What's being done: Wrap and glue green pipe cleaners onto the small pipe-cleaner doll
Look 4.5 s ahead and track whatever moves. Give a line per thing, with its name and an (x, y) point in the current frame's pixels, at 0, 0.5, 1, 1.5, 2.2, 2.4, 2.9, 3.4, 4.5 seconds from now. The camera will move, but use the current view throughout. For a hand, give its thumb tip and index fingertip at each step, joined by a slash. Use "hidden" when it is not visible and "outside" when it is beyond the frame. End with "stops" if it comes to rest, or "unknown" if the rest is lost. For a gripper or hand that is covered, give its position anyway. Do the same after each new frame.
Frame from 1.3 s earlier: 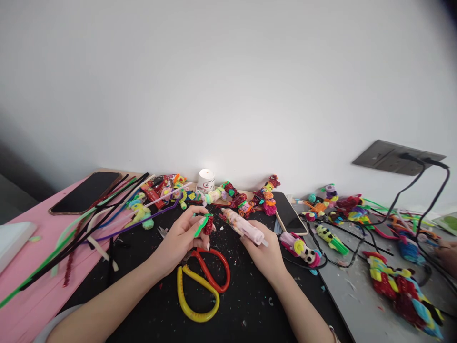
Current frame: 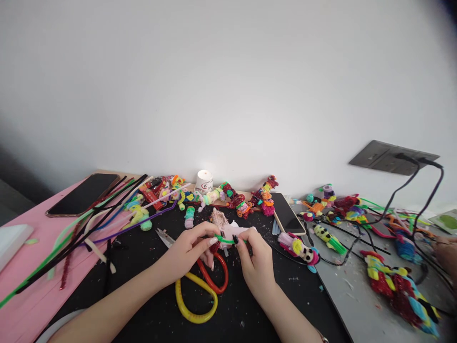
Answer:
small red and green pipe-cleaner doll: (220, 244) (219, 248) (221, 247) (221, 240) (220, 242) (220, 243) (220, 243) (219, 245) (211, 233)
left hand: (217, 237)/(221, 238) (219, 241)/(220, 242) (220, 239)/(222, 240) (222, 245)/(222, 233) (221, 239)/(221, 236) (220, 239)/(220, 236) (222, 244)/(221, 236) (220, 239)/(219, 237) (213, 228)/(209, 226)
right hand: (239, 238)/(237, 248) (237, 238)/(236, 249) (236, 238)/(234, 249) (234, 240)/(233, 250) (232, 240)/(231, 250) (233, 241)/(231, 251) (233, 240)/(232, 252) (233, 241)/(232, 252) (245, 243)/(238, 223)

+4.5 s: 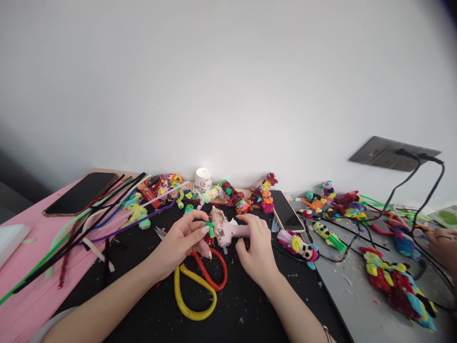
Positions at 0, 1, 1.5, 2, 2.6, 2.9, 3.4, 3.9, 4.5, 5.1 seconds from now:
small red and green pipe-cleaner doll: (209, 232) (205, 226) (206, 226) (205, 225) (204, 224) (201, 220) (210, 229) (218, 235) stops
pale pink hot glue gun: (226, 230) (243, 230) (241, 231) (241, 230) (240, 229) (239, 226) (228, 229) stops
left hand: (211, 226)/(208, 224) (205, 219)/(204, 213) (206, 220)/(205, 216) (205, 219)/(203, 214) (203, 218)/(202, 212) (202, 216)/(199, 209) (207, 225)/(208, 221) (214, 234)/(217, 231) stops
right hand: (245, 241)/(237, 221) (234, 240)/(230, 226) (233, 242)/(230, 230) (233, 239)/(230, 225) (234, 239)/(229, 223) (238, 237)/(233, 228) (238, 244)/(235, 222) (232, 245)/(227, 250) (232, 243)/(229, 251) (234, 240)/(231, 248)

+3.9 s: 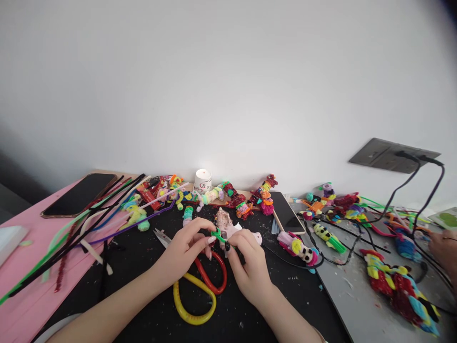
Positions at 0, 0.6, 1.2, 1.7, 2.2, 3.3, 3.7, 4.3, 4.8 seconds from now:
left hand: (214, 236)/(216, 233) (214, 238)/(217, 232) (215, 239)/(217, 232) (217, 240)/(215, 233) (216, 243)/(214, 234) (222, 249)/(217, 235) (219, 240)/(217, 235) stops

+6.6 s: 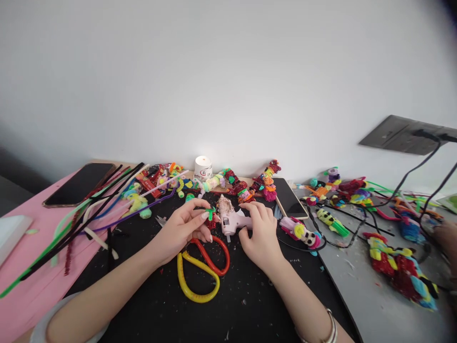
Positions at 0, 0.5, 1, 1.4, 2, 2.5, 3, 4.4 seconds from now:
small red and green pipe-cleaner doll: (211, 218) (207, 212) (207, 212) (207, 213) (205, 211) (207, 214) (206, 212) (222, 226)
pale pink hot glue gun: (231, 218) (241, 213) (241, 217) (242, 218) (241, 216) (240, 217) (241, 217) (229, 213)
left hand: (210, 213)/(208, 210) (207, 208)/(205, 201) (206, 207)/(204, 201) (207, 208)/(205, 202) (206, 207)/(203, 201) (207, 209)/(205, 204) (207, 208)/(204, 203) (214, 225)/(221, 222)
right hand: (248, 228)/(240, 208) (242, 222)/(240, 212) (236, 227)/(235, 221) (236, 228)/(233, 220) (237, 227)/(235, 220) (236, 228)/(234, 220) (237, 227)/(234, 218) (228, 234)/(226, 239)

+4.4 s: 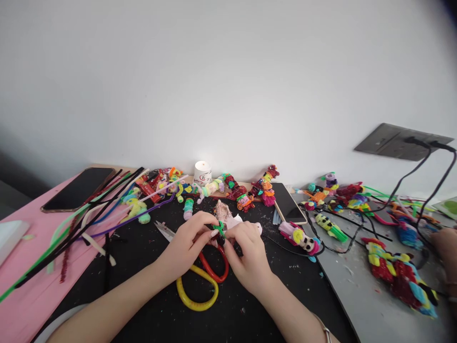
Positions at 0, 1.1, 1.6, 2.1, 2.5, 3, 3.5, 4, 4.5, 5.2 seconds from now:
small red and green pipe-cleaner doll: (221, 232) (218, 233) (217, 240) (216, 243) (217, 242) (219, 233) stops
left hand: (212, 230)/(220, 227) (219, 233)/(217, 226) (217, 239)/(215, 228) (215, 242)/(215, 233) (215, 240)/(215, 231) (222, 241)/(219, 226) (221, 236)/(219, 226) stops

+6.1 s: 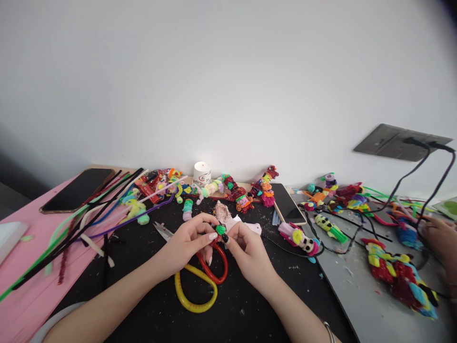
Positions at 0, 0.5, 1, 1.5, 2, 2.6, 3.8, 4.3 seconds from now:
small red and green pipe-cleaner doll: (219, 233) (220, 235) (219, 236) (219, 237) (218, 235) (218, 234) (208, 224) (200, 215)
pale pink hot glue gun: (228, 218) (228, 218) (228, 218) (228, 218) (228, 218) (228, 218) (228, 225) (239, 219)
left hand: (219, 233)/(219, 228) (219, 234)/(220, 228) (218, 236)/(219, 229) (217, 237)/(220, 230) (218, 234)/(218, 230) (216, 232)/(218, 231) (208, 221)/(207, 213) (200, 212)/(200, 205)
right hand: (226, 238)/(229, 245) (226, 238)/(222, 233) (225, 238)/(222, 236) (225, 238)/(224, 241) (228, 239)/(222, 232) (226, 240)/(223, 239) (241, 237)/(236, 216) (237, 229)/(235, 220)

